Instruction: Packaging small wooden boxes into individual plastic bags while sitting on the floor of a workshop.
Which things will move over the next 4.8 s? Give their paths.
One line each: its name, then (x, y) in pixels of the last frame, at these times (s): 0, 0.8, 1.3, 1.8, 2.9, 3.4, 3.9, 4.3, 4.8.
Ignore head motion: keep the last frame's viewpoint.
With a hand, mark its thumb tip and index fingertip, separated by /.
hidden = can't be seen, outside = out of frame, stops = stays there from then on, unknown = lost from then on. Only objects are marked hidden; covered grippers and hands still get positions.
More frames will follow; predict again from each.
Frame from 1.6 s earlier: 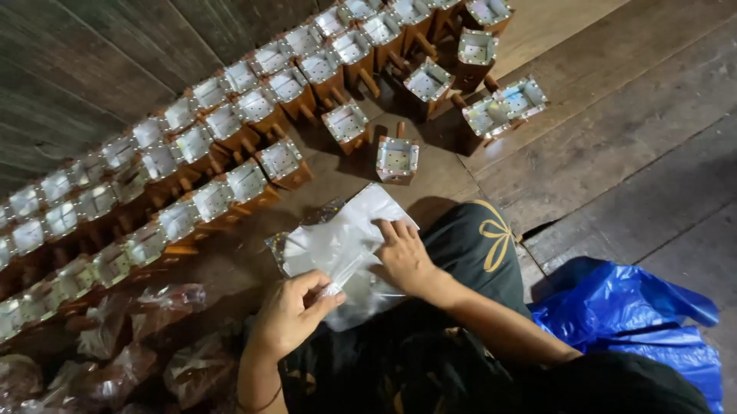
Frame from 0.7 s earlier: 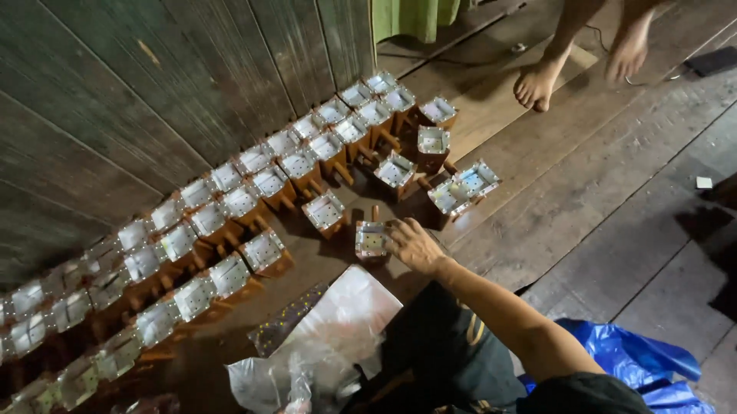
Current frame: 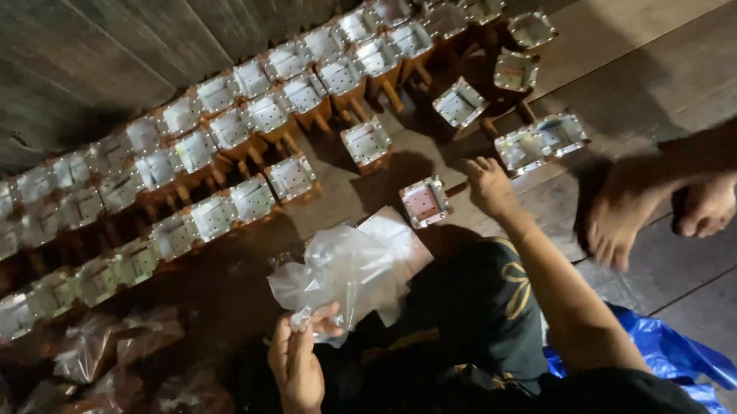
wooden box with metal top and handle: (425, 204) (453, 197) (360, 278) (336, 274) (367, 279) (363, 277) (349, 274) (355, 299) (372, 293)
clear plastic bag: (334, 276) (339, 267) (308, 282) (291, 285) (330, 287) (343, 282) (324, 270) (340, 292) (366, 292)
left hand: (309, 324)/(322, 315) (324, 282)/(334, 277) (295, 287)/(304, 288) (293, 287)/(298, 285) (351, 307)/(350, 294) (378, 343)/(322, 325) (379, 312)/(348, 301) (370, 322)/(328, 306) (350, 312)/(329, 299)
right hand: (476, 180)/(456, 163) (469, 218)/(479, 212) (391, 262)/(385, 255) (362, 262)/(366, 253) (388, 291)/(388, 294) (391, 292)/(393, 284) (358, 290)/(364, 259) (365, 283)/(371, 284) (398, 278)/(395, 260)

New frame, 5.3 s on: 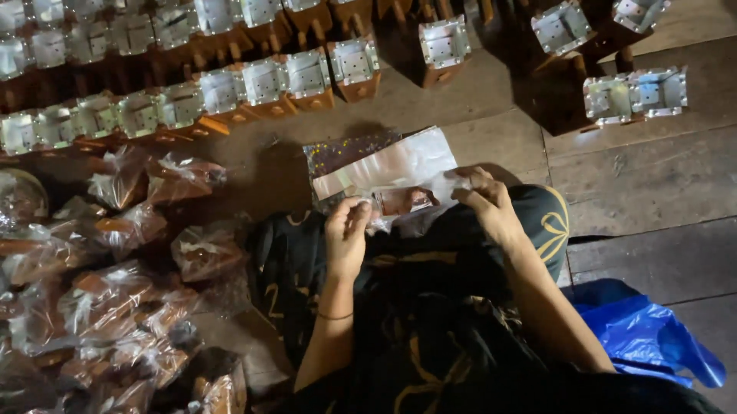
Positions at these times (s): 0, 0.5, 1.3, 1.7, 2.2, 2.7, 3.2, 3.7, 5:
wooden box with metal top and handle: (401, 205) (413, 205) (402, 213) (403, 216) (398, 221) (392, 221) (394, 218) (387, 212) (402, 223)
clear plastic bag: (409, 207) (419, 203) (402, 213) (400, 212) (396, 220) (392, 221) (392, 217) (384, 211) (402, 223)
left hand: (368, 205)/(370, 205) (390, 218)/(378, 213) (365, 182)/(366, 184) (383, 190)/(380, 177) (381, 207)/(372, 182) (372, 202)/(363, 183) (368, 199)/(367, 177) (358, 200)/(360, 195) (386, 191)/(374, 170)
right hand: (454, 190)/(449, 192) (469, 176)/(470, 180) (421, 178)/(413, 177) (397, 176)/(394, 168) (382, 194)/(388, 203) (393, 194)/(386, 195) (402, 213)/(384, 197) (399, 193)/(397, 194) (392, 190)/(389, 193)

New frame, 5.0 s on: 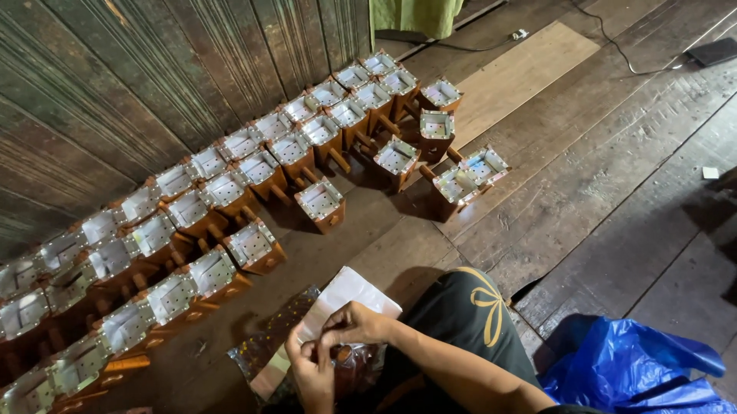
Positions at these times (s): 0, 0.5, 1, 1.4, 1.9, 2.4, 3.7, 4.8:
wooden box with metal top and handle: (351, 365) (347, 359) (355, 343) (356, 349) (356, 349) (357, 343) outside outside
clear plastic bag: (351, 365) (345, 359) (357, 345) (358, 351) (358, 350) (358, 345) outside outside
clear plastic bag: hidden hidden hidden hidden hidden hidden (340, 327) (332, 307)
left hand: (323, 340)/(303, 324) (325, 342)/(306, 319) (333, 337)/(307, 318) (327, 339)/(306, 327) (323, 335)/(323, 324) (327, 346)/(316, 331) outside (298, 344)/(304, 353)
right hand: (323, 338)/(324, 341) (321, 327)/(319, 330) (327, 316)/(326, 311) (326, 339)/(322, 339) (327, 350)/(323, 331) (355, 313)/(343, 304) (356, 311)/(359, 298) (343, 274)/(346, 252)

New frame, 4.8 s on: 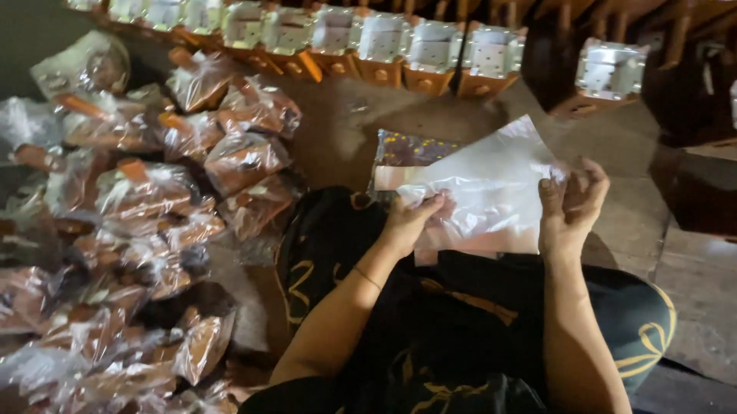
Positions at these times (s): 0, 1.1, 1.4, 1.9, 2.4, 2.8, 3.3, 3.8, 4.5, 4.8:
wooden box with metal top and handle: outside outside outside outside outside outside outside (623, 215) (617, 226) (584, 257)
clear plastic bag: (484, 190) (441, 205) (445, 211) (455, 180) (458, 200) (458, 211) (461, 223) (456, 240) (469, 211) (460, 221)
left hand: (450, 195)/(443, 205) (453, 204)/(451, 191) (432, 199)/(433, 183) (433, 196)/(446, 195) (393, 179)/(395, 169) (407, 226)/(412, 225) (434, 220)/(418, 231) (424, 216)/(429, 238) (446, 236)/(454, 214) (427, 224)/(449, 196)
right hand: (551, 180)/(583, 165) (459, 211)/(471, 195) (475, 203)/(481, 210) (461, 210)/(494, 199) (527, 204)/(536, 187) (564, 236)/(584, 207) outside (602, 216)/(616, 215) (663, 258)/(667, 253) (579, 281)/(621, 254)

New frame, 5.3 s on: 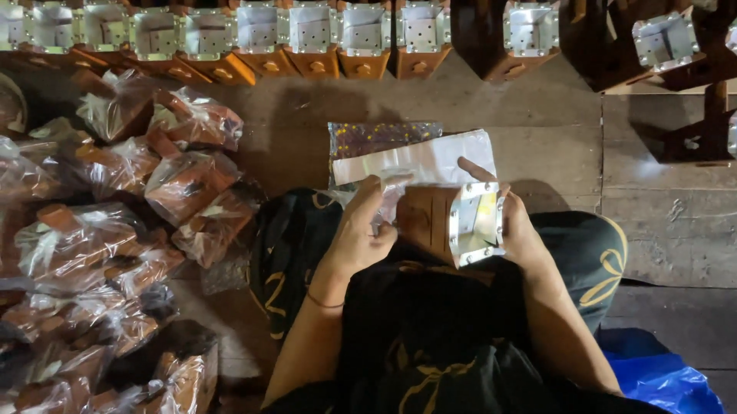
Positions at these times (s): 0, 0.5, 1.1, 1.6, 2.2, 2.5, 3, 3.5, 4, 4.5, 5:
wooden box with metal top and handle: (455, 222) (464, 188) (436, 197) (425, 198) (427, 197) (429, 200) (444, 205) (429, 200) (435, 200) (432, 204) (427, 208)
clear plastic bag: (386, 198) (387, 196) (390, 183) (400, 198) (418, 197) (422, 200) (441, 201) (429, 196) (435, 197) (429, 201) (425, 205)
left hand: (387, 223)/(411, 179) (391, 213)/(397, 199) (388, 195)/(376, 175) (408, 200)/(408, 181) (396, 204)/(384, 170) (375, 204)/(378, 192) (424, 193)/(432, 186) (414, 166)/(413, 158) (424, 185)/(421, 152) (418, 182)/(416, 166) (415, 187)/(422, 167)
right hand: (459, 227)/(461, 205) (471, 210)/(478, 201) (465, 199)/(469, 201) (443, 195)/(442, 192) (453, 217)/(479, 186) (482, 209)/(498, 215) (505, 178)/(498, 176) (444, 161)/(445, 158) (427, 168)/(420, 166) (431, 189)/(425, 187) (428, 192)/(425, 190)

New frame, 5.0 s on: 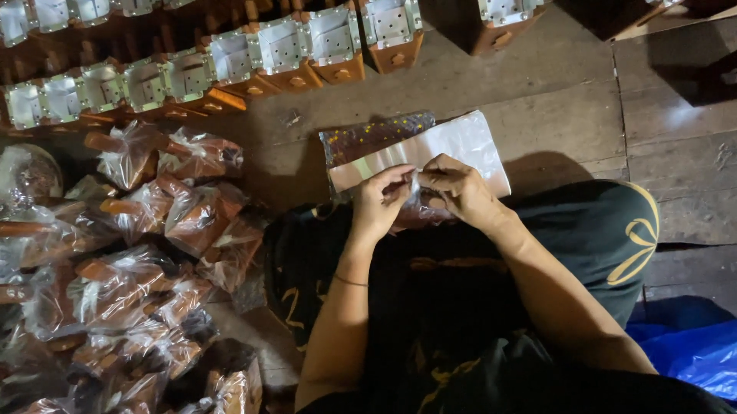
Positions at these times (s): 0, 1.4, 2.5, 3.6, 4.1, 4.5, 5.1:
wooden box with metal top and handle: (424, 208) (434, 197) (428, 197) (429, 197) (427, 199) (239, 274) (224, 351)
clear plastic bag: (421, 205) (432, 192) (426, 195) (428, 195) (428, 203) (239, 274) (223, 349)
left hand: (410, 188)/(413, 166) (420, 178)/(419, 168) (405, 178)/(395, 161) (395, 178)/(397, 172) (429, 190)/(430, 182) (235, 290)/(212, 284) (216, 369)/(223, 353)
right hand: (421, 191)/(419, 190) (430, 147)/(431, 161) (420, 178)/(418, 169) (434, 174)/(435, 172) (480, 135)/(485, 147) (505, 125)/(502, 124) (474, 162)/(514, 141)

